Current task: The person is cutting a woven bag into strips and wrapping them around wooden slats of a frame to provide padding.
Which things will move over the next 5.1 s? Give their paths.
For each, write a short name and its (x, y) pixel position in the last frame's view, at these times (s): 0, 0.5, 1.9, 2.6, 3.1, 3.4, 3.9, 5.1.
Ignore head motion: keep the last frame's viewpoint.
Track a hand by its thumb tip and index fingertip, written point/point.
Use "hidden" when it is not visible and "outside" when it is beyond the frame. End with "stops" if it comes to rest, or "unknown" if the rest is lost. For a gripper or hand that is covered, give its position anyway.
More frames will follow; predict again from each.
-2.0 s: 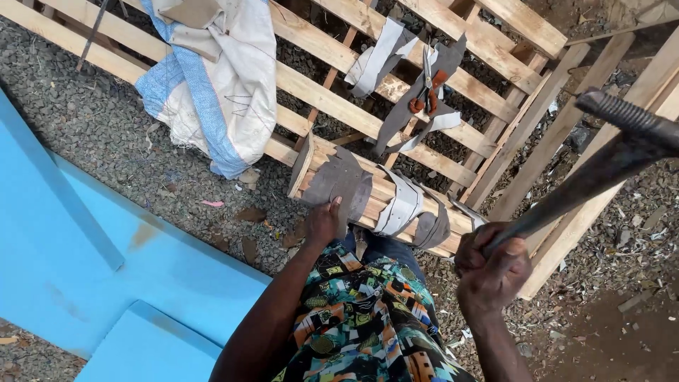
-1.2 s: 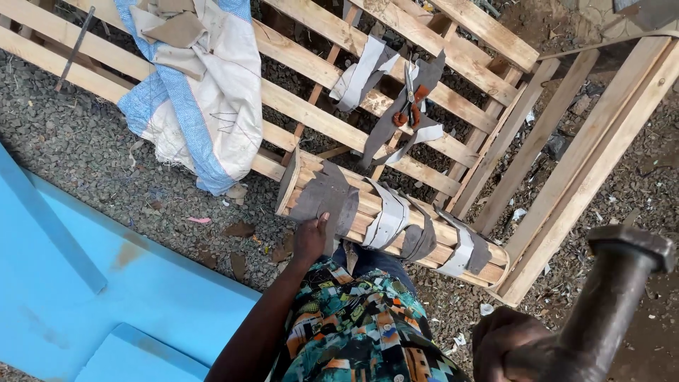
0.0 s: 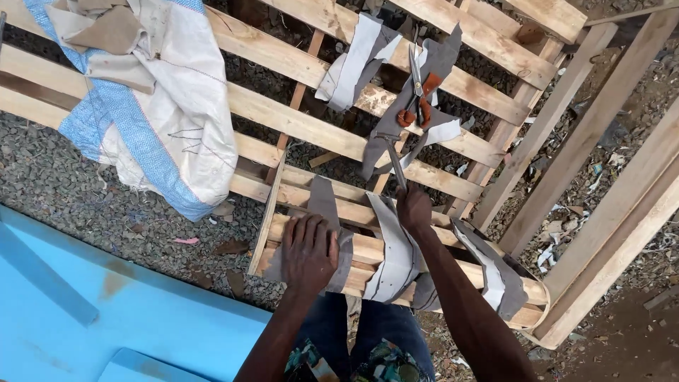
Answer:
metal hammer: (396, 163) (377, 136) stops
orange-handled scissors: (418, 91) (415, 91) (390, 308) (365, 285) (358, 281) (365, 281) (360, 268) (347, 264)
long grey fabric strip: hidden hidden hidden (337, 299) (337, 310) (350, 288) (350, 285) (383, 309)
left hand: (334, 230)/(328, 225) (331, 224)/(329, 213) (319, 276)/(292, 261) (319, 266)/(326, 272) (325, 288)/(326, 275) (346, 268)/(340, 257) (344, 263)/(350, 258) (373, 279)/(375, 288)
right hand: (402, 184)/(407, 191) (412, 116)/(419, 107) (417, 344)/(418, 310) (384, 310)/(384, 275) (385, 309)/(379, 274) (372, 306)/(377, 274) (371, 298)/(371, 264) (370, 285)/(371, 274)

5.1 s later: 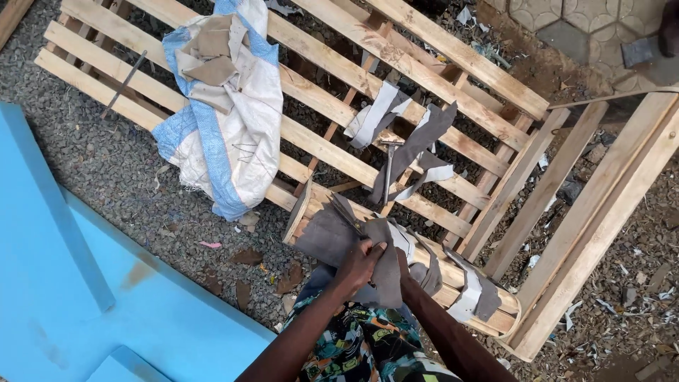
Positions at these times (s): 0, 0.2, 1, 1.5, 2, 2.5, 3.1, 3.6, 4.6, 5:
metal hammer: (388, 170) (388, 170) (388, 170) (388, 170) (388, 170) (388, 171) (387, 173) (388, 163) (411, 180) (407, 188)
orange-handled scissors: (363, 233) (385, 220) (415, 209) (414, 218) (420, 215) (438, 166) stops
long grey fabric strip: (386, 267) (373, 253) (389, 231) (388, 231) (380, 221) (382, 201) (378, 176) (378, 176) (385, 155) (390, 175)
left hand: (381, 242)/(382, 254) (367, 217)/(362, 230) (368, 212)/(362, 209) (365, 213)/(359, 216) (384, 162)/(383, 170) (393, 128)/(391, 136) (395, 144)/(389, 151) (386, 152)/(377, 154) (378, 110)/(377, 110) (396, 137)/(394, 133)
right hand: (377, 254)/(379, 247) (385, 248)/(392, 241) (402, 231)/(421, 227) (399, 232)/(419, 232) (408, 233)/(421, 232) (423, 182)/(437, 182) (386, 182)/(391, 179) (382, 188)/(388, 185) (403, 191)/(399, 198) (400, 202)/(399, 206)

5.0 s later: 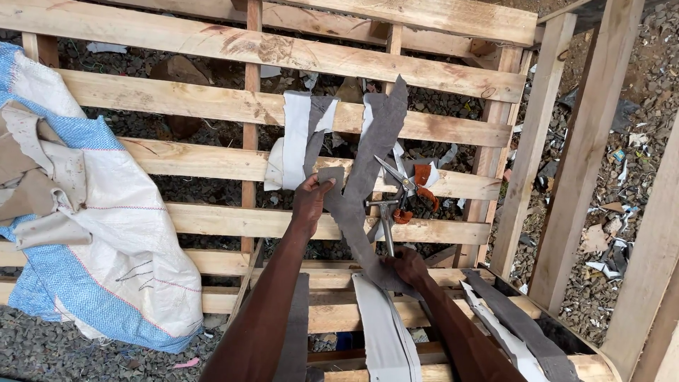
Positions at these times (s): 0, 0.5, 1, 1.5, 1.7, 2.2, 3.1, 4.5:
metal hammer: (386, 230) (391, 228) (393, 212) (448, 208) (427, 214) (402, 264) (404, 263) (408, 240)
long grey fabric strip: (352, 231) (358, 240) (350, 229) (344, 182) (352, 218) (341, 215) stops
left hand: (335, 181)/(331, 172) (346, 192)/(342, 188) (323, 142)/(322, 145) (348, 164)/(344, 166) (363, 251)/(361, 242) (367, 277)/(360, 262) (389, 286)/(361, 271) (398, 286)/(360, 269)
right hand: (384, 255)/(386, 257) (386, 243)/(390, 248) (394, 237)/(390, 243) (442, 227)/(442, 234) (428, 244)/(426, 237) (418, 277)/(415, 272) (425, 284)/(414, 287) (428, 271)/(415, 253)

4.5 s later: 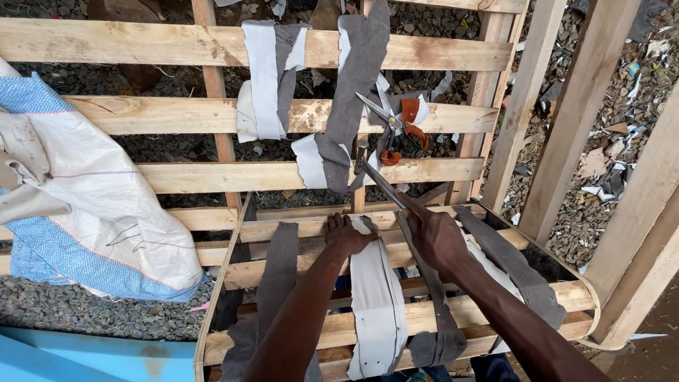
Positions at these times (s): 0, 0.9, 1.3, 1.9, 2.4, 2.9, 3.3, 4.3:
metal hammer: (385, 188) (387, 194) (405, 215) (426, 233) (431, 250) (430, 259) (426, 258) (416, 257)
left hand: (383, 231)/(347, 216) (384, 230)/(347, 216) (382, 230)/(344, 215) (374, 237)/(350, 232) (386, 315)/(364, 298) (383, 316)/(366, 305) (382, 315)/(366, 307) (378, 315)/(363, 302)
right hand: (409, 218)/(397, 199) (404, 222)/(396, 207) (421, 253)/(415, 222) (441, 291)/(427, 273) (440, 296)/(427, 282) (438, 299)/(426, 287) (440, 299)/(425, 289) (430, 296)/(419, 291)

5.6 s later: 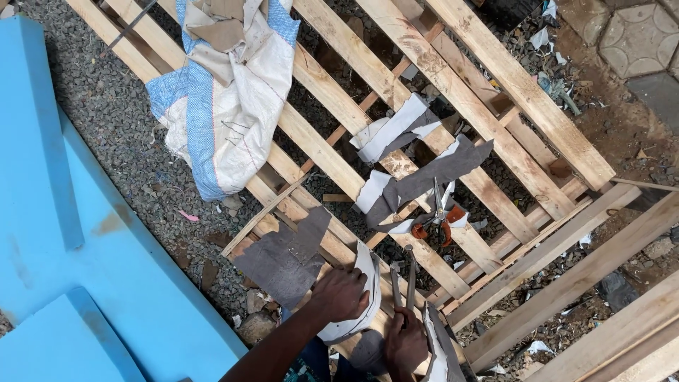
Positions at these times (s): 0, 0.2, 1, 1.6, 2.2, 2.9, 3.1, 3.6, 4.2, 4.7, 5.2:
metal hammer: (411, 281) (411, 284) (410, 280) (384, 275) (365, 140) (380, 193) (378, 185) (395, 122) (385, 121) (397, 137) (399, 120)
white and blue woven sack: (225, 101) (225, 101) (225, 101) (225, 101) (218, 99) (209, 108) (229, 133) (242, 131) (244, 132) (249, 134) (250, 136)
beige fabric scraps: (221, 27) (221, 27) (221, 27) (221, 27) (221, 27) (220, 63) (245, 102) (260, 118) stops
left hand: (369, 294)/(359, 284) (369, 294)/(359, 283) (365, 292)/(355, 286) (354, 257)/(353, 250) (258, 133)/(235, 127) (231, 162)/(224, 179) (233, 198)/(235, 209) (229, 195)/(227, 198) stops
right hand: (402, 315)/(395, 308) (402, 315)/(395, 308) (403, 314)/(393, 308) (392, 273)/(383, 280) (339, 170)/(342, 157) (363, 198)/(368, 202) (359, 166)/(364, 171) (389, 121)/(387, 124) (373, 116)/(389, 118) (397, 139)/(400, 158) (384, 152)/(393, 153)

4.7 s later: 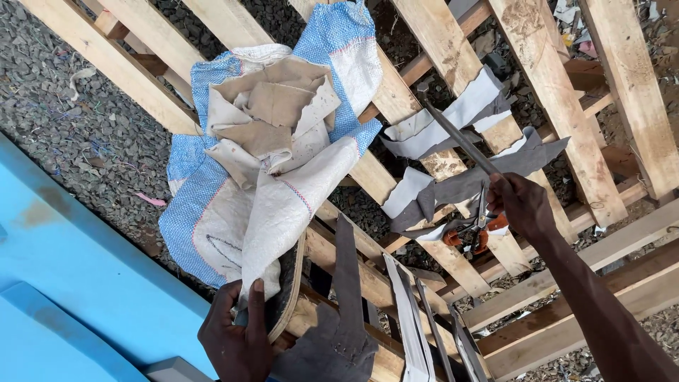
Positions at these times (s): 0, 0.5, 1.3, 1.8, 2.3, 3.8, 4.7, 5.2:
metal hammer: (465, 143) (462, 110) (442, 98) stops
white and blue woven sack: (274, 180) (272, 181) (289, 198) (361, 242) (368, 331) outside outside outside
beige fabric scraps: (271, 111) (271, 111) (280, 92) (283, 110) stops
left hand: (254, 284)/(251, 288) (254, 283)/(248, 284) (249, 306)/(237, 303) (242, 329)/(232, 320) outside/(367, 363) outside unknown
right hand: (494, 174)/(487, 196) (455, 174)/(462, 172) (392, 119)/(388, 139) (423, 277)/(418, 287) (379, 373)/(382, 360) outside outside outside

